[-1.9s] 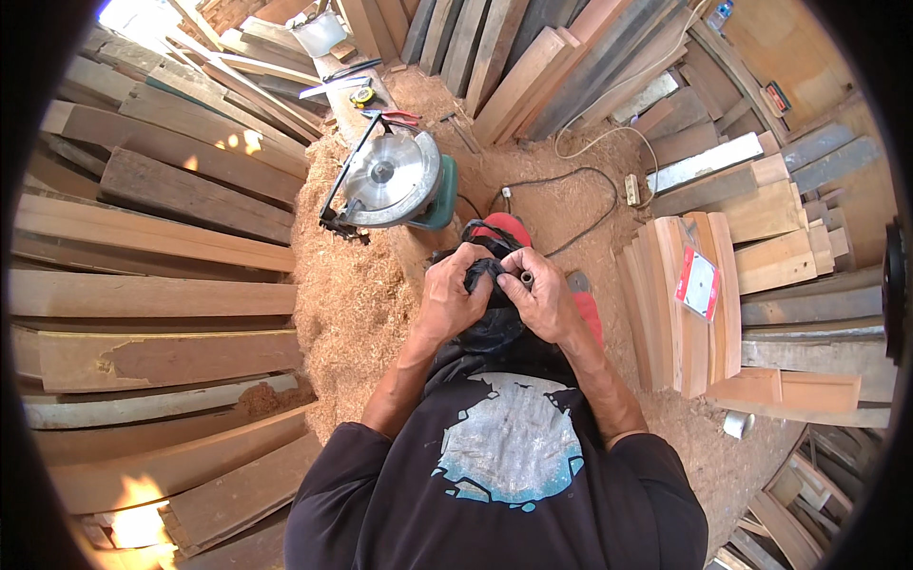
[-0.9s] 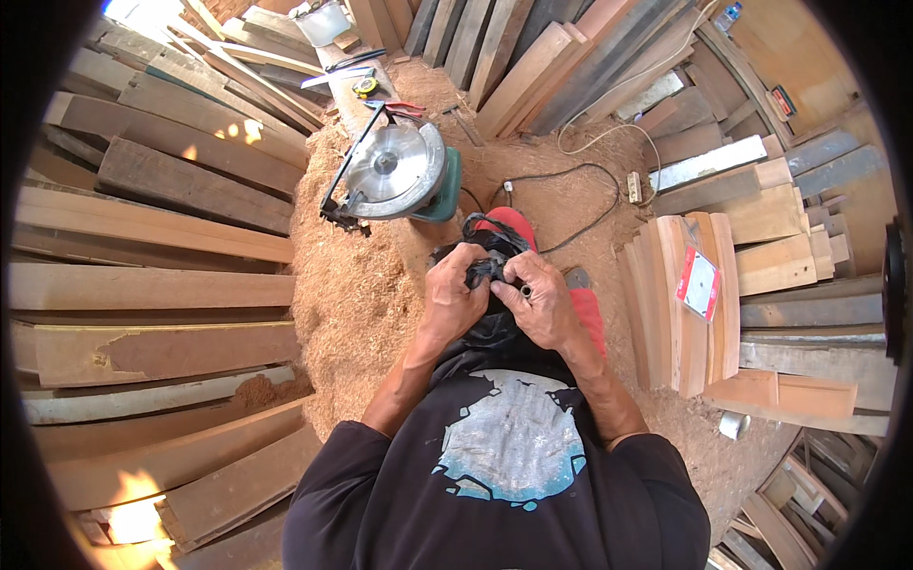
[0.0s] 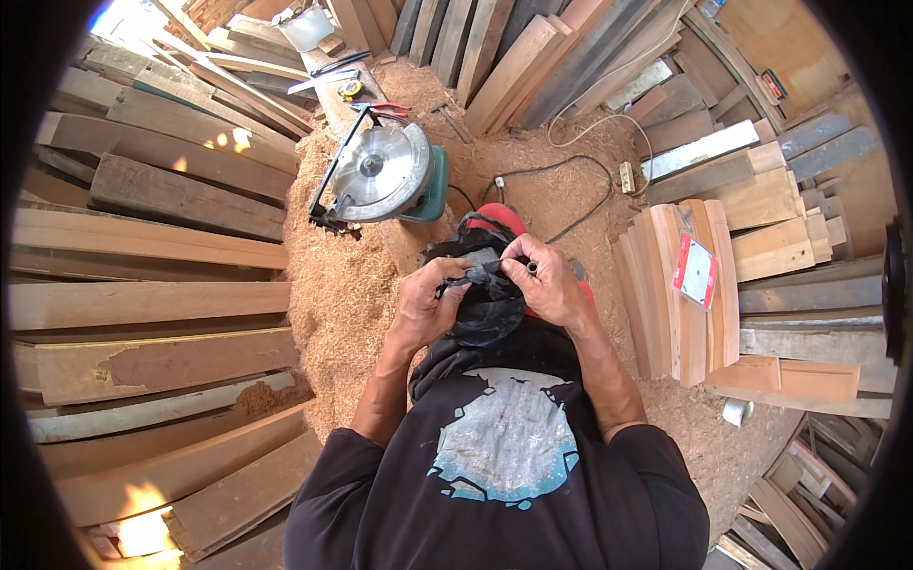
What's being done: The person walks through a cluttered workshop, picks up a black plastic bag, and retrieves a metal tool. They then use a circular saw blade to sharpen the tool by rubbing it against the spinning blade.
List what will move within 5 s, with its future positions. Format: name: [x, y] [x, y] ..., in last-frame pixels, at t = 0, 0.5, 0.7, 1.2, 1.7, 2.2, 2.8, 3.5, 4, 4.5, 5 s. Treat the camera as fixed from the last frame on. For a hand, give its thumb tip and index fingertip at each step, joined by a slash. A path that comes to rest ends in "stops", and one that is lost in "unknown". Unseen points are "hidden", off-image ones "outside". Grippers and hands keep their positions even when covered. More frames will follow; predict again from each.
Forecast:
black plastic bag: [484, 295] [481, 296] [483, 296] [475, 297] [492, 294] [480, 269] [617, 246] [714, 222] stops
Y-shaped socket wrench with green hub: [531, 268] [532, 280] [523, 278] [531, 275] hidden hidden hidden hidden [647, 285] [587, 222] [564, 206]
left hand: [463, 281]/[455, 274] [463, 278]/[452, 273] [472, 281]/[459, 274] [461, 242]/[432, 196] [493, 305]/[487, 261] [457, 290]/[468, 282] [568, 249]/[595, 199] [552, 299]/[557, 275] [576, 271]/[582, 233] [577, 230]/[580, 217] [556, 213]/[561, 195]
right hand: [507, 263]/[512, 262] [503, 288]/[491, 265] [497, 283]/[498, 267] [502, 285]/[506, 267] [503, 271]/[506, 253] [496, 299]/[496, 255] [644, 237]/[642, 243] [726, 238]/[726, 246] [660, 249]/[654, 252] [632, 193]/[620, 186] [589, 208]/[572, 197]

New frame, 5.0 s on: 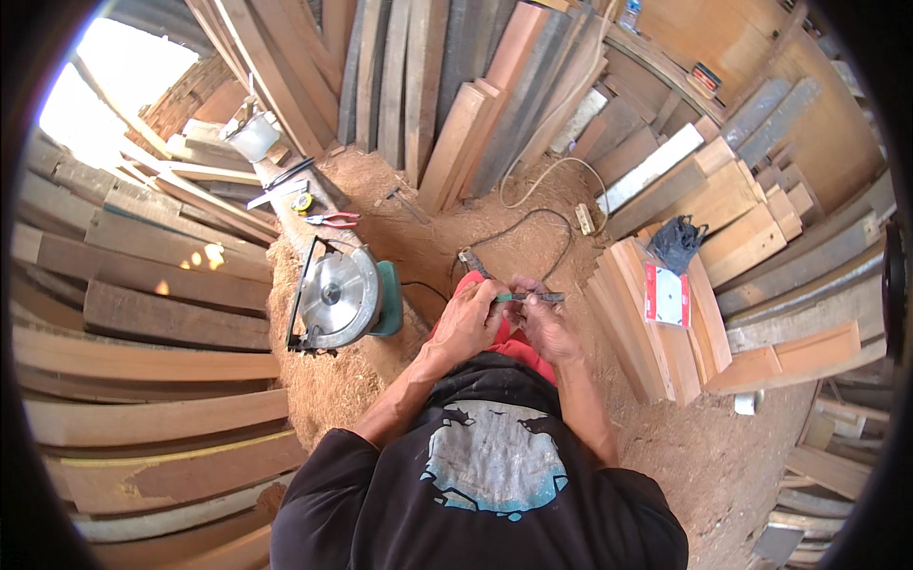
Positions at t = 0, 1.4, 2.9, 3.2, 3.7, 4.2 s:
Y-shaped socket wrench with green hub: [506, 298] [440, 294] [345, 255] [334, 259] [316, 272] [315, 272]
green circular saw: [340, 296] [340, 296] [360, 291] stops
left hand: [501, 306]/[501, 289] [391, 292]/[390, 296] [310, 300]/[307, 285] [315, 299]/[312, 285] [315, 299]/[313, 284] [311, 293]/[315, 279]
right hand: [530, 295]/[514, 287] [444, 288]/[424, 286] [339, 263]/[347, 255] [330, 268]/[337, 257] [321, 279]/[322, 268] [320, 277]/[321, 268]

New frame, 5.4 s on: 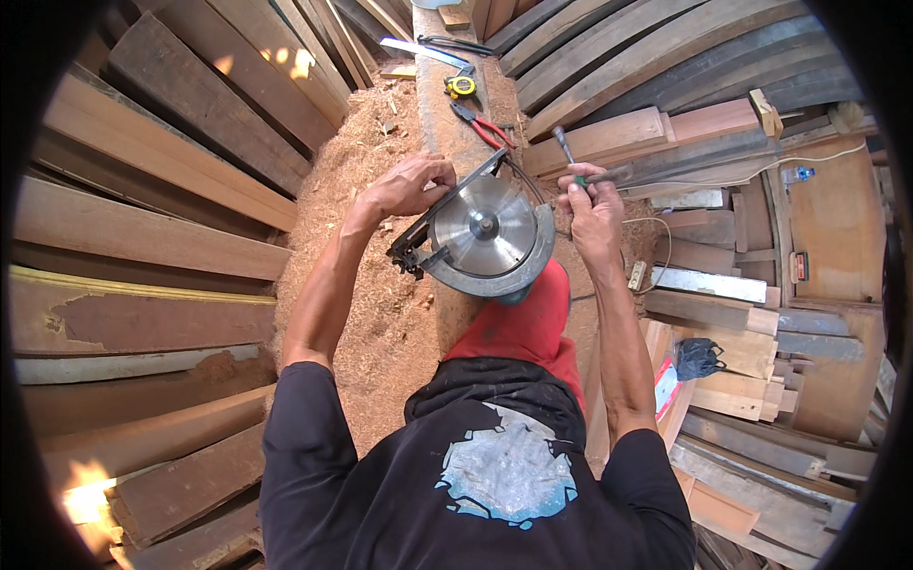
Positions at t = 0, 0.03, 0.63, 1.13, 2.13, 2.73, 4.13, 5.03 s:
Y-shaped socket wrench with green hub: [579, 181] [578, 181] [559, 195] [554, 197] [565, 230] [558, 230] [591, 256] [611, 274]
green circular saw: [484, 229] [483, 229] [481, 236] [481, 239] [486, 239] [481, 233] [508, 249] [533, 268]
left hand: [445, 190]/[448, 184] [445, 190]/[448, 185] [447, 195]/[447, 190] [443, 200]/[443, 193] [473, 182]/[479, 176] [475, 182]/[474, 175] [504, 206]/[497, 197] [530, 230]/[523, 215]
right hand: [569, 182]/[566, 171] [566, 182]/[563, 170] [544, 200]/[542, 190] [537, 194]/[538, 194] [554, 232]/[556, 236] [552, 233]/[555, 234] [576, 254]/[577, 263] [601, 276]/[596, 276]

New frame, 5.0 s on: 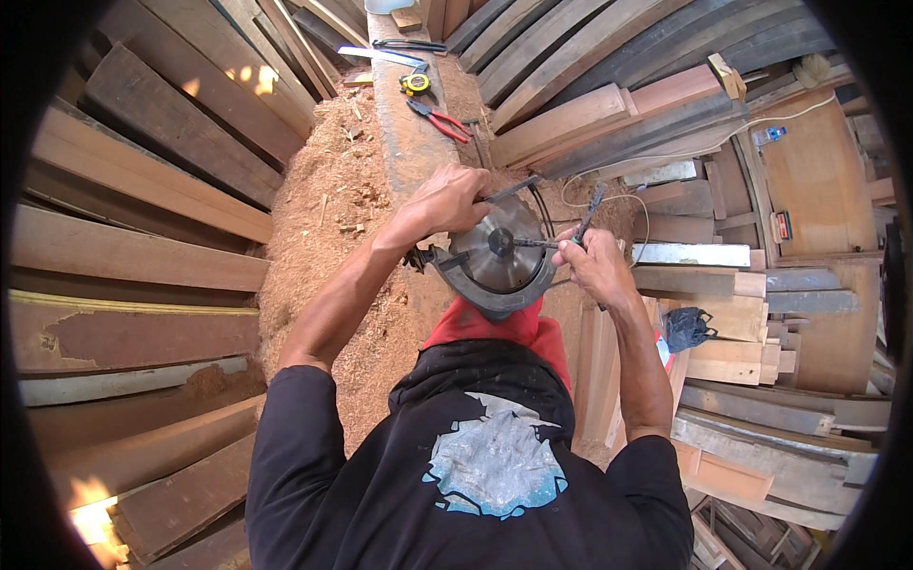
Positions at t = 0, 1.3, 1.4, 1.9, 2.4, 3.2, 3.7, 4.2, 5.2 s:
Y-shaped socket wrench with green hub: [575, 242] [522, 211] [514, 208] [482, 202] stops
green circular saw: [498, 247] [491, 243] [489, 241] [473, 235] stops
left hand: [488, 208]/[480, 194] [478, 202]/[471, 194] [480, 196]/[468, 188] [456, 180]/[442, 185] [443, 185]/[440, 185] [450, 182]/[439, 184] [456, 184]/[446, 187] [461, 180]/[448, 183] [462, 191]/[455, 186]
right hand: [564, 245]/[561, 246] [520, 225]/[539, 217] [515, 221]/[533, 212] [483, 212]/[503, 208] [483, 217]/[500, 212] [478, 217]/[496, 211] [476, 215]/[497, 209] stops

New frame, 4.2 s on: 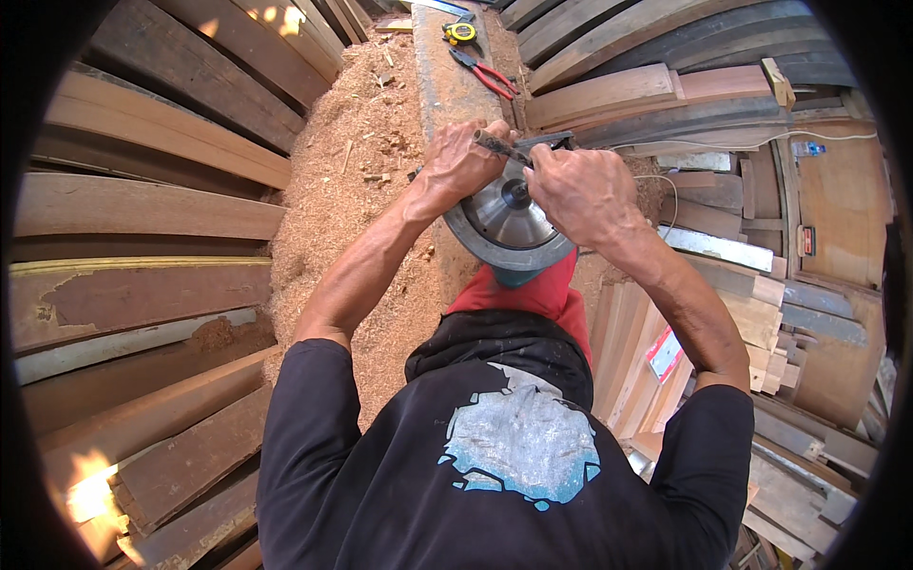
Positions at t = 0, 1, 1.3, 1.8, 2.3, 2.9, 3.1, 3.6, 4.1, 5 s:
Y-shaped socket wrench with green hub: [529, 162] [531, 164] [533, 164] [533, 162] [536, 174] [532, 160] [528, 170] [531, 171] [522, 182] [523, 166]
left hand: [510, 138]/[494, 140] [509, 150]/[501, 143] [510, 149]/[503, 142] [516, 150]/[504, 142] [499, 150]/[488, 146] [509, 151]/[505, 140] [502, 137]/[494, 130] [474, 140]/[478, 136] [485, 146]/[480, 141] [484, 144]/[472, 142]
right hand: [530, 175]/[552, 172] [532, 174]/[553, 169] [534, 172]/[552, 168] [534, 170]/[549, 164] [554, 184]/[551, 169] [547, 187]/[545, 173] [547, 185]/[545, 177] [546, 178]/[544, 175] [544, 208]/[547, 198] [538, 192]/[540, 175]

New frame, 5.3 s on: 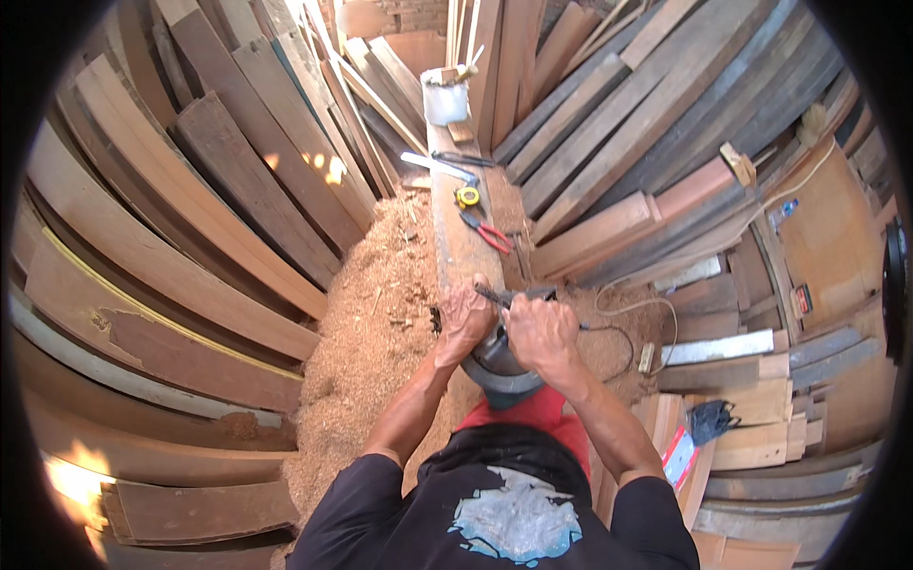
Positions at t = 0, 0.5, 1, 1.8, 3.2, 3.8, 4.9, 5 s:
Y-shaped socket wrench with green hub: [508, 304] [515, 300] [517, 300] [496, 309] [504, 306] [516, 316] stops
left hand: [491, 289]/[480, 292] [508, 280]/[494, 285] [507, 281]/[496, 286] [465, 291]/[461, 294] [480, 289]/[471, 287] [489, 286]/[476, 286] [491, 290]/[484, 288] [493, 287]/[483, 287]
right hand: [509, 314]/[521, 315] [512, 309]/[530, 308] [516, 309]/[533, 307] [498, 319]/[514, 312] [515, 324]/[521, 316] [534, 317]/[530, 299] [562, 297]/[569, 286] [539, 311]/[545, 302]

